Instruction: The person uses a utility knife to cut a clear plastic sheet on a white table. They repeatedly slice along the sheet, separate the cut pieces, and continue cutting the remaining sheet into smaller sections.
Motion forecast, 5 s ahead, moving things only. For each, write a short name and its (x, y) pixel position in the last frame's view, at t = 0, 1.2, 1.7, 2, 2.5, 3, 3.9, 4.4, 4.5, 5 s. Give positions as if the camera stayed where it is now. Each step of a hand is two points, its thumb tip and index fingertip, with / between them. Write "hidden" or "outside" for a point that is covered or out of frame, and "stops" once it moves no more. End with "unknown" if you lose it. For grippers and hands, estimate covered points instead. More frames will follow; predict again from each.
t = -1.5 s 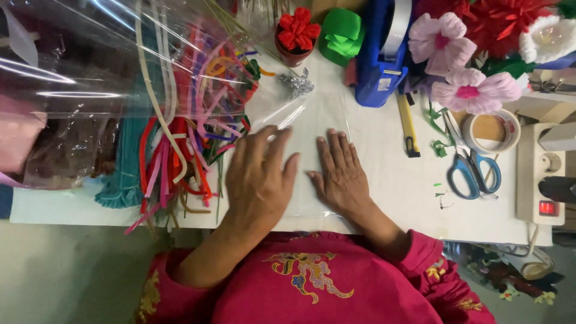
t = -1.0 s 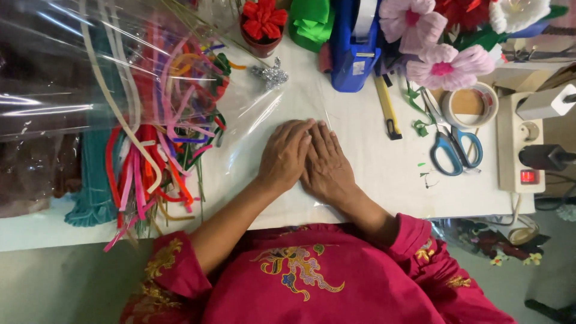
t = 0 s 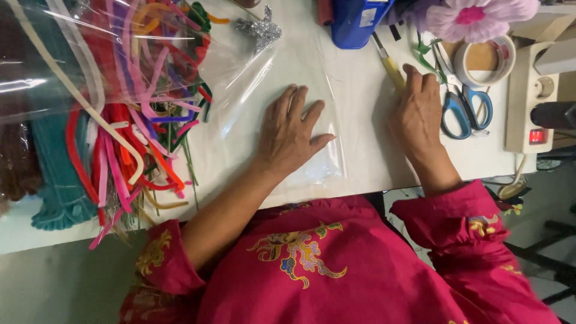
yellow utility knife: (394, 74) (359, 157) (358, 150) (372, 139) (414, 175) (400, 197) (396, 194) stops
clear plastic sheet: (284, 121) (285, 124) (284, 121) (289, 116) (294, 114) stops
left hand: (330, 134)/(321, 103) (329, 131)/(321, 103) (325, 124)/(321, 101) (339, 126)/(325, 96) (341, 128)/(325, 93) (340, 128)/(326, 95) (345, 128)/(326, 96) (349, 130)/(327, 95) (350, 130)/(327, 95) (352, 134)/(330, 95)
right hand: (410, 92)/(407, 66) (345, 167)/(343, 158) (342, 168)/(345, 175) (355, 158)/(359, 168) (408, 190)/(405, 199) (399, 212)/(400, 207) (392, 206)/(397, 200) (392, 206)/(398, 200) (392, 207)/(398, 200) (391, 210)/(401, 205)

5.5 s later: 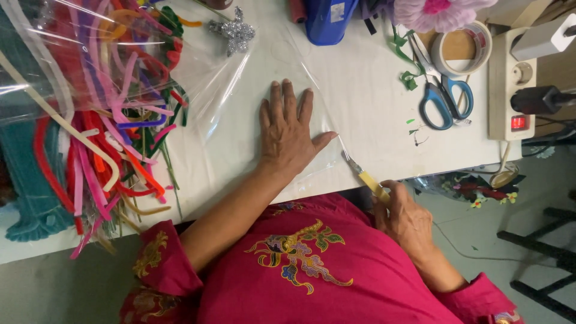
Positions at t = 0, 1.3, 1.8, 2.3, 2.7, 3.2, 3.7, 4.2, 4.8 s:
yellow utility knife: (373, 184) (370, 177) (370, 177) (370, 175) (367, 168) (361, 155) (348, 127) (334, 101) (322, 76)
right hand: (376, 203)/(385, 185) (383, 193)/(377, 175) (383, 192)/(377, 172) (385, 190)/(377, 172) (383, 185)/(374, 166) (380, 171)/(369, 154) (367, 144)/(355, 125) (354, 119)/(342, 96) (339, 96)/(330, 70)

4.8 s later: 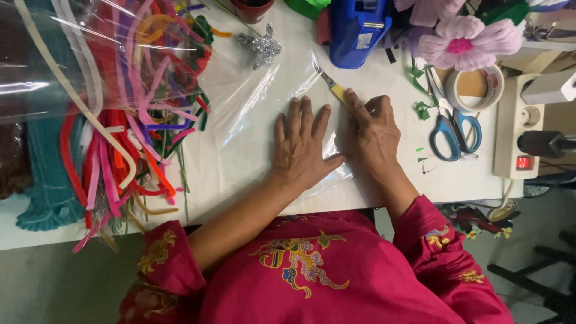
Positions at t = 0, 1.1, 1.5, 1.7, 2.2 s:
yellow utility knife: (342, 96) (367, 100) (390, 80) (385, 74) (383, 76)
left hand: (345, 158)/(326, 108) (344, 158)/(325, 107) (347, 157)/(326, 107) (349, 158)/(326, 107) (331, 135)/(320, 100)
right hand: (356, 117)/(351, 92) (378, 123)/(375, 97) (398, 95)/(403, 68) (390, 91)/(399, 58) (342, 125)/(342, 115)

